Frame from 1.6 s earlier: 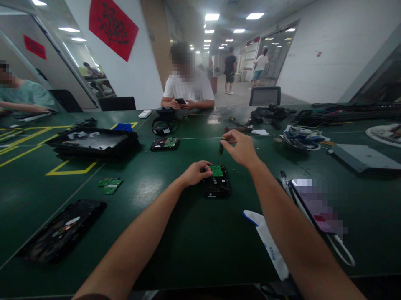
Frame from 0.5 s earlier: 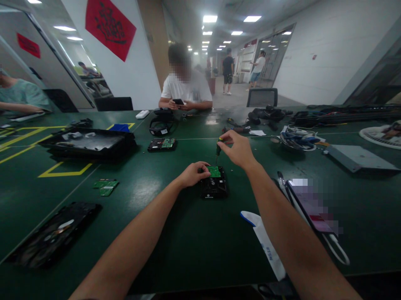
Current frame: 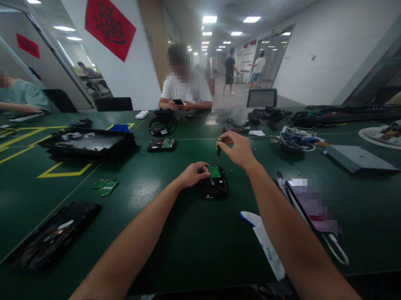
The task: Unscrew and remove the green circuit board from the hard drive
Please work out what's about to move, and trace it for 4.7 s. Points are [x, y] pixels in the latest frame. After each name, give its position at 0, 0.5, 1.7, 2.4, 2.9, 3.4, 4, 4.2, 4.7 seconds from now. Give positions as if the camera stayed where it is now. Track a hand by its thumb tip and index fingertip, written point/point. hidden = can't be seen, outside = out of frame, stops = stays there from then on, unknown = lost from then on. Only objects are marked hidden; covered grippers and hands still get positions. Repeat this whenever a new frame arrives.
left hand: [210, 174]/[207, 175] [210, 174]/[207, 175] [210, 174]/[212, 167] [210, 174]/[212, 167] [210, 174]/[212, 167] [211, 174]/[212, 168] [210, 174]/[212, 168] [210, 174]/[211, 168] [210, 174]/[209, 168]

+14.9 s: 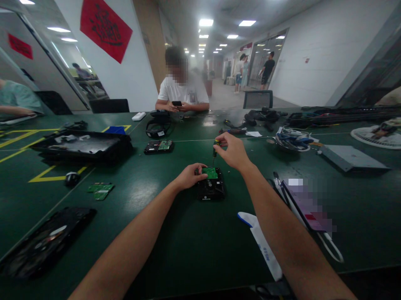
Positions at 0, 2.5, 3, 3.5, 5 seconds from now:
yellow and black screwdriver: [215, 153] hidden hidden [357, 120] hidden

